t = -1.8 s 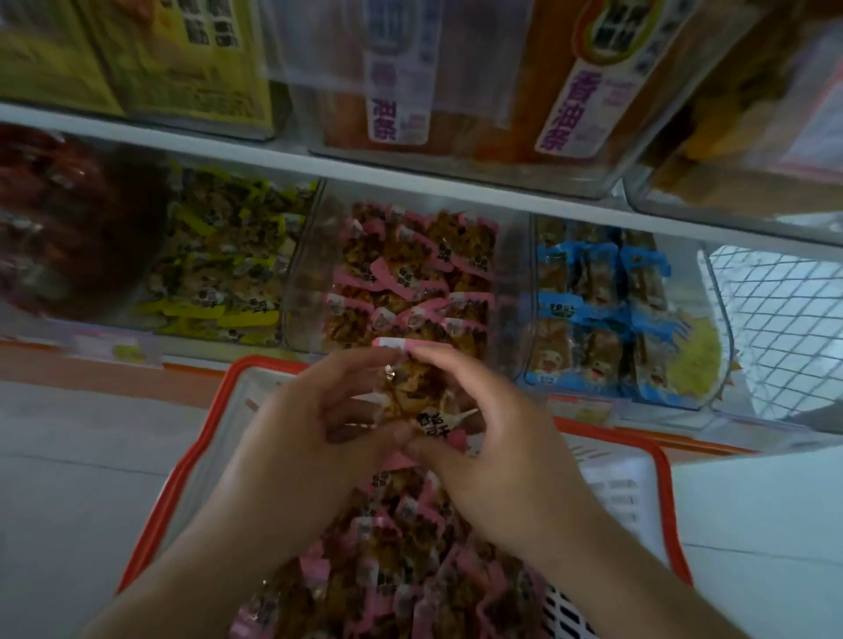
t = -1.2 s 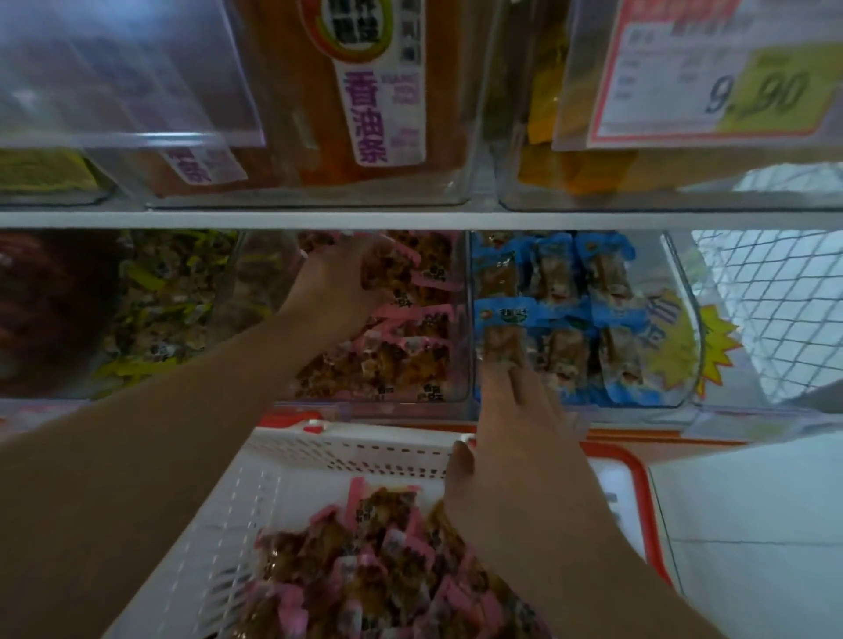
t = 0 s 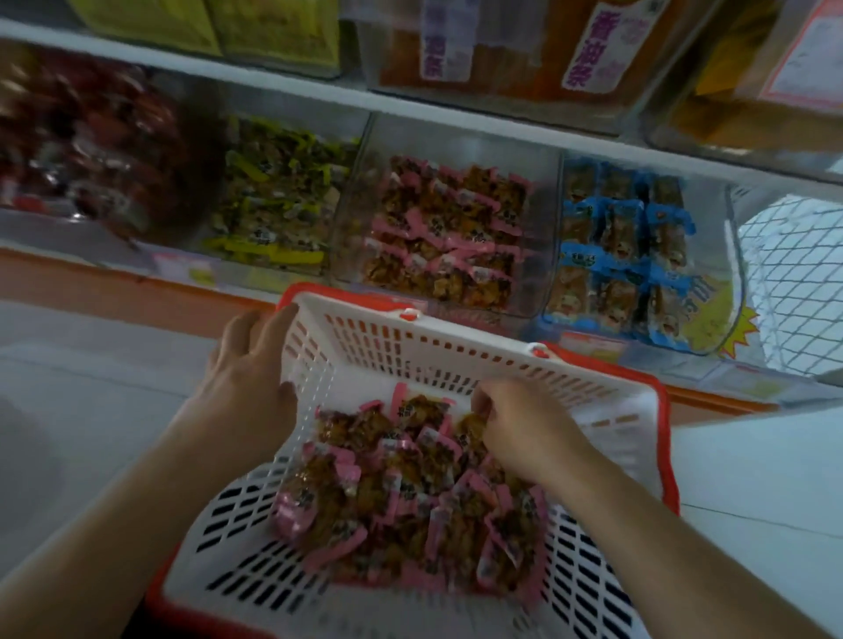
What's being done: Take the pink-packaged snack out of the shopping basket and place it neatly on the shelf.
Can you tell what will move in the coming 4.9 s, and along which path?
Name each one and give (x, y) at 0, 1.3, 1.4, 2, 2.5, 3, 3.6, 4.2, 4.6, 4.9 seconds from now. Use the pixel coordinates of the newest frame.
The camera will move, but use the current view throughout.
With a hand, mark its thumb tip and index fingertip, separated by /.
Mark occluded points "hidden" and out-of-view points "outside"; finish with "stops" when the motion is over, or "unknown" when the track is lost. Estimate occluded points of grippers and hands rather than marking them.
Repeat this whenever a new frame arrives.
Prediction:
pink-edged snack packet: hidden (463, 381) (464, 360) (506, 220) (505, 227) stops
pink-edged snack packet: hidden hidden hidden hidden hidden hidden hidden (494, 412) (452, 397) (468, 354)
left hand: (292, 388)/(291, 300) (441, 391)/(461, 329) (438, 375)/(458, 315) (504, 223)/(506, 185) (488, 232)/(491, 209) (394, 292)/(416, 270) (318, 396)/(265, 312) (385, 354)/(394, 342) (438, 396)/(454, 333) (448, 370)/(458, 284)
right hand: (488, 417)/(476, 418) (480, 333)/(479, 326) (524, 312)/(528, 297) (543, 337)/(555, 291) (540, 328)/(555, 282) (526, 390)/(523, 390) (505, 470)/(505, 455) (498, 398)/(484, 396) (442, 344)/(447, 344) (474, 308)/(483, 306)

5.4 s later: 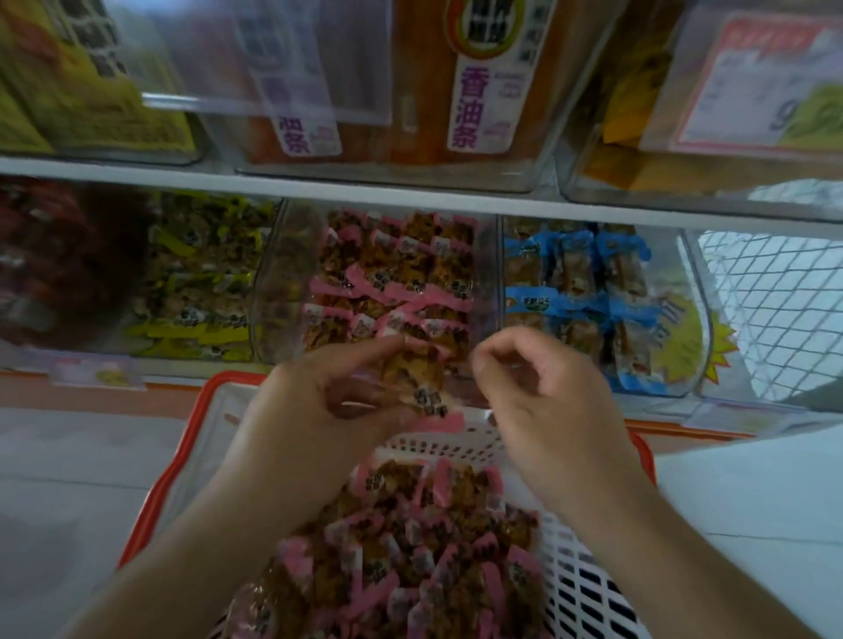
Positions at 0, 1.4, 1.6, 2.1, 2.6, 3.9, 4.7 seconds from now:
pink-edged snack packet: (421, 382) (451, 320) stops
pink-edged snack packet: hidden hidden hidden hidden (366, 486) (407, 429) (392, 339)
left hand: (423, 420)/(416, 339) (263, 426)/(275, 368) (226, 506)/(185, 417) (249, 482)/(190, 422) (311, 418)/(334, 451) (408, 490)/(407, 438) (412, 371)/(396, 293)
right hand: (479, 352)/(470, 374) (486, 482)/(497, 507) (488, 542)/(483, 546) (484, 570)/(481, 550) (385, 472)/(367, 453) (424, 378)/(410, 352) (507, 375)/(512, 340)

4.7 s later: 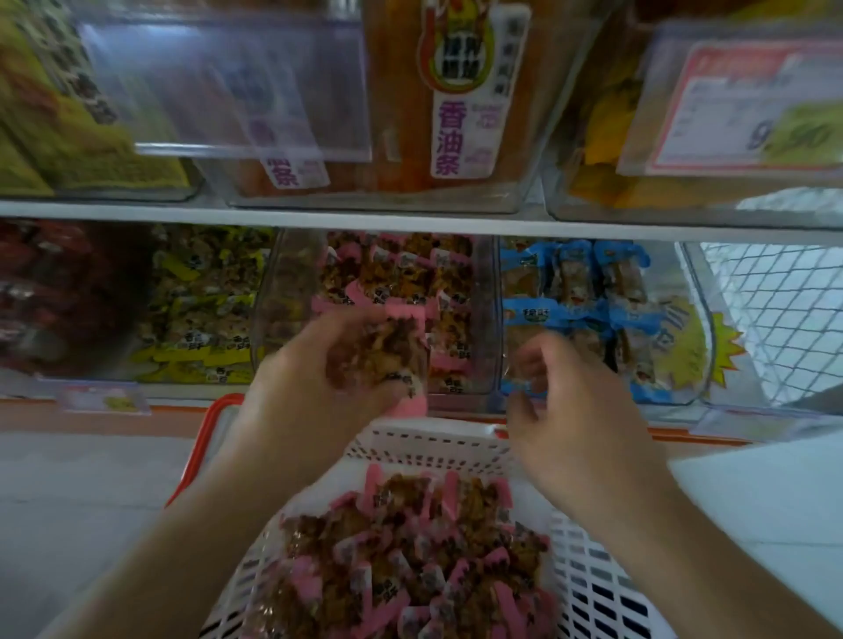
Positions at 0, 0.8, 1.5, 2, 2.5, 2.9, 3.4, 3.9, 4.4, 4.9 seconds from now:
pink-edged snack packet: (390, 358) (416, 326) (413, 334) stops
pink-edged snack packet: hidden hidden hidden hidden (358, 529) (365, 509) (348, 343) (379, 333) (373, 339) (373, 339)
left hand: (411, 390)/(392, 312) (428, 350)/(416, 295) (196, 518)/(179, 439) (187, 514)/(173, 439) (329, 514)/(328, 474) (360, 515)/(364, 420) (341, 348)/(337, 295) (375, 332)/(375, 302) (360, 332)/(370, 292) (182, 545)/(174, 493)
right hand: (506, 390)/(510, 354) (503, 392)/(505, 358) (447, 524)/(438, 525) (469, 531)/(457, 505) (340, 498)/(340, 484) (348, 435)/(354, 441) (509, 377)/(517, 340) (506, 375)/(510, 345) (506, 388)/(505, 370) (391, 552)/(379, 488)

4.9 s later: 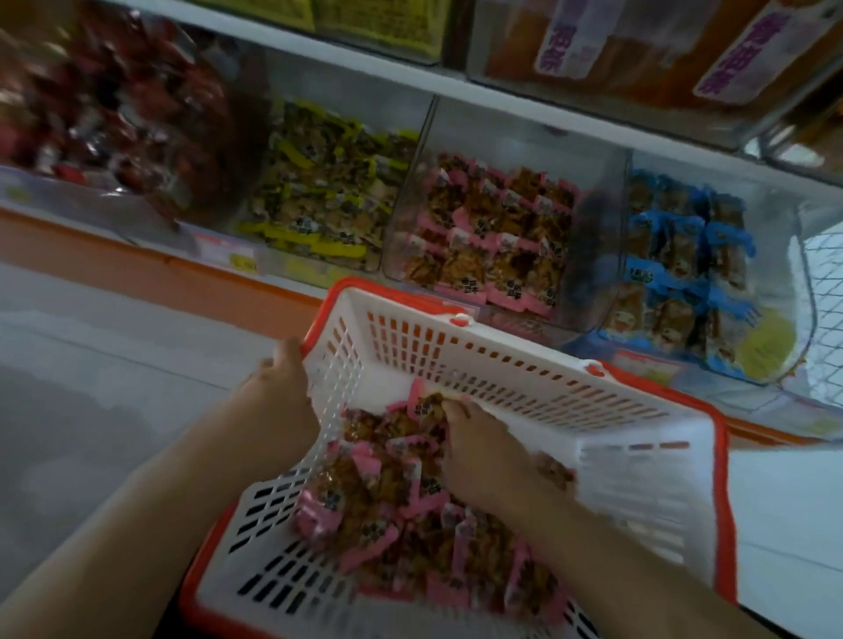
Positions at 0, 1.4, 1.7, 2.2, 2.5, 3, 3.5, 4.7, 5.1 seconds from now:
pink-edged snack packet: hidden (495, 322) (454, 247) (429, 251) stops
pink-edged snack packet: hidden hidden hidden hidden hidden hidden (409, 465) (505, 326) (506, 329)
left hand: (299, 394)/(291, 352) (466, 296)/(476, 285) (398, 292)/(373, 209) (400, 301)/(366, 217) (399, 301)/(372, 219) (315, 362)/(303, 326) (309, 374)/(305, 357) (514, 357)/(512, 315) (521, 363)/(525, 347)
right hand: (452, 453)/(443, 400) (495, 343)/(515, 306) (451, 248)/(463, 211) (425, 254)/(435, 224) (427, 252)/(434, 221) (443, 417)/(431, 398) (387, 476)/(393, 452) (538, 316)/(516, 332) (513, 334)/(532, 297)

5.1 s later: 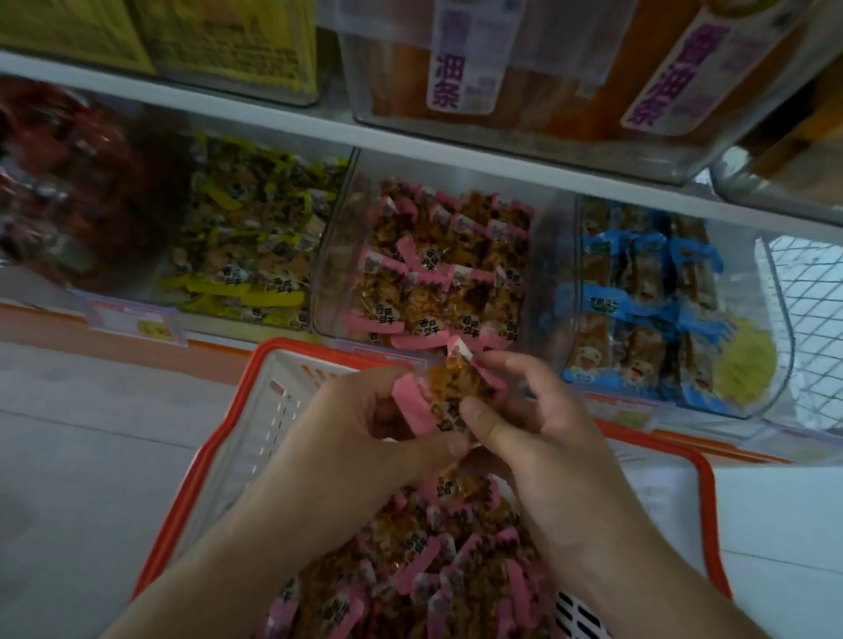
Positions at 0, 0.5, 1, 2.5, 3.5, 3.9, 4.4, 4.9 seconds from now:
pink-edged snack packet: (450, 393) (448, 376) (403, 186) (393, 201) stops
pink-edged snack packet: hidden hidden hidden (292, 548) (419, 388) (461, 351) (440, 206) (425, 203)
left hand: (464, 441)/(465, 425) (468, 444)/(431, 384) (334, 373)/(281, 289) (200, 471)/(219, 415) (399, 385)/(424, 353) (354, 360)/(356, 282) (351, 366)/(284, 249) (349, 368)/(298, 255)
right hand: (459, 398)/(477, 353) (456, 409)/(467, 338) (401, 194)/(408, 169) (262, 595)/(294, 507) (418, 413)/(413, 336) (455, 371)/(468, 306) (434, 197)/(454, 185) (434, 197)/(439, 181)

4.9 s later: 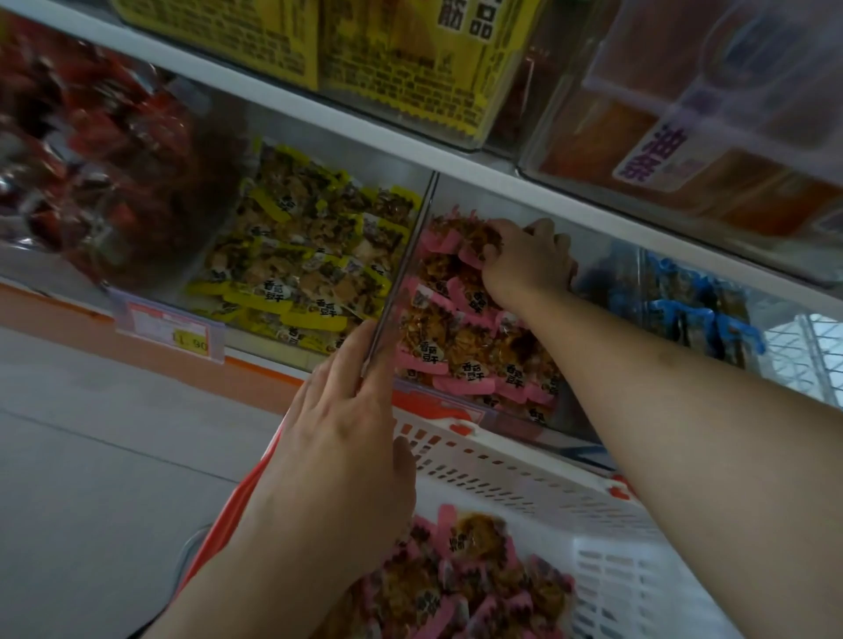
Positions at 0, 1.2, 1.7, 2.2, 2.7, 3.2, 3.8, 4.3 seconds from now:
pink-edged snack packet: hidden (346, 613) (525, 533) (609, 416) (535, 248) (526, 256) (538, 305) (538, 305)
pink-edged snack packet: hidden hidden hidden hidden hidden hidden (472, 571) (415, 570)
left hand: (414, 415)/(387, 290) (265, 463)/(265, 440) (507, 490)/(494, 433) (473, 453)/(471, 345) (453, 456)/(456, 350) (459, 457)/(461, 348) (293, 499)/(293, 428) (299, 462)/(286, 388)
right hand: (494, 241)/(496, 224) (353, 600)/(354, 576) (523, 502)/(534, 481) (583, 427)/(619, 377) (545, 245)/(544, 248) (514, 261)/(545, 241) (462, 604)/(459, 564) (396, 596)/(434, 531)

